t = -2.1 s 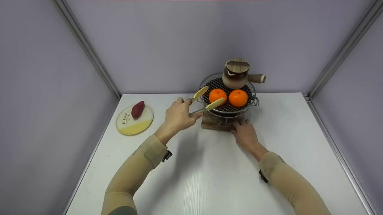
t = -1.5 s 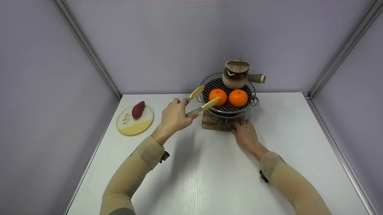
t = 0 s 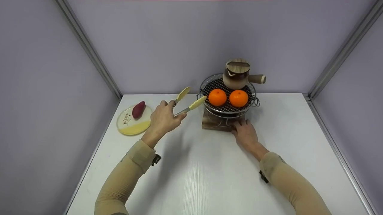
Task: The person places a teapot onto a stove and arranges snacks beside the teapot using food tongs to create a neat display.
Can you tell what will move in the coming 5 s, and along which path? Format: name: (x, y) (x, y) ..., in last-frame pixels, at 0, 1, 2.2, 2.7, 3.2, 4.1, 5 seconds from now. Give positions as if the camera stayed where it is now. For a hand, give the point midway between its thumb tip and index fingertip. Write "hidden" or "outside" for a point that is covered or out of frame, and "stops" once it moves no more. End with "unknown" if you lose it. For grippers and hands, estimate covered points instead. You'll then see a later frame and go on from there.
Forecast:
metal tongs with yellow tips: (184, 105) (175, 106) (164, 108) (160, 109) (156, 111) (148, 113) (144, 115)
left hand: (180, 109) (172, 110) (160, 111) (156, 112) (152, 113) (145, 116) (140, 118)

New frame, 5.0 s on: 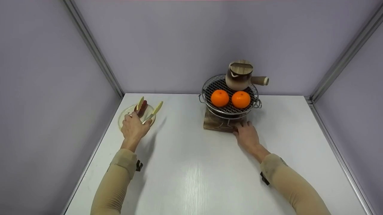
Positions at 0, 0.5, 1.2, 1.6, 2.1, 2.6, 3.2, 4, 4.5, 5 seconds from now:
metal tongs with yellow tips: (145, 114) (141, 116) (138, 117) stops
left hand: (142, 117) (139, 119) (135, 120) (136, 121) (135, 123) stops

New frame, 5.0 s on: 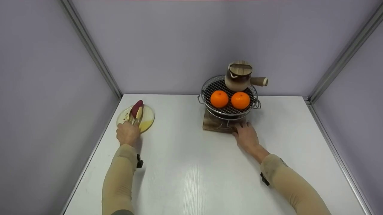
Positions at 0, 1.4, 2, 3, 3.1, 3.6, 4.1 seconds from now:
metal tongs with yellow tips: (135, 120) (140, 113) (143, 110) (150, 104) (151, 104) (153, 102) (156, 99)
purple sweet potato: (136, 109) (146, 100) (150, 96) (158, 92) (159, 91) (162, 89) (166, 87)
left hand: (132, 126) (138, 115) (140, 113) (147, 109) (147, 109) (150, 106) (153, 104)

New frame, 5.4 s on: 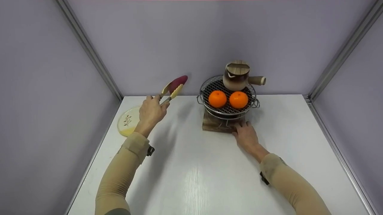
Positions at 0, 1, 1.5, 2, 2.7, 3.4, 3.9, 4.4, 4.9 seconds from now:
metal tongs with yellow tips: (167, 96) (175, 96) (182, 95) (187, 95) (193, 93) (198, 92) stops
purple sweet potato: (178, 84) (187, 84) (193, 84) (199, 84) (205, 83) (211, 83) stops
left hand: (164, 100) (173, 101) (179, 100) (184, 98) (189, 97) (194, 95) stops

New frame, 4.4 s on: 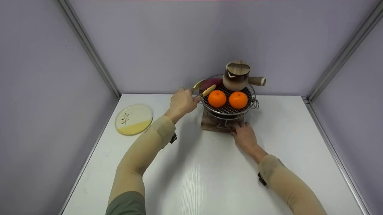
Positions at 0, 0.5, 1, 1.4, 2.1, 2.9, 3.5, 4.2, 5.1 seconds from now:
metal tongs with yellow tips: (199, 93) (199, 93) (198, 91) (197, 91) (188, 89) (174, 90) (167, 100) (170, 109) (171, 114)
left hand: (196, 95) (194, 97) (194, 95) (193, 94) (185, 92) (171, 93) (165, 103) (167, 111) (168, 117)

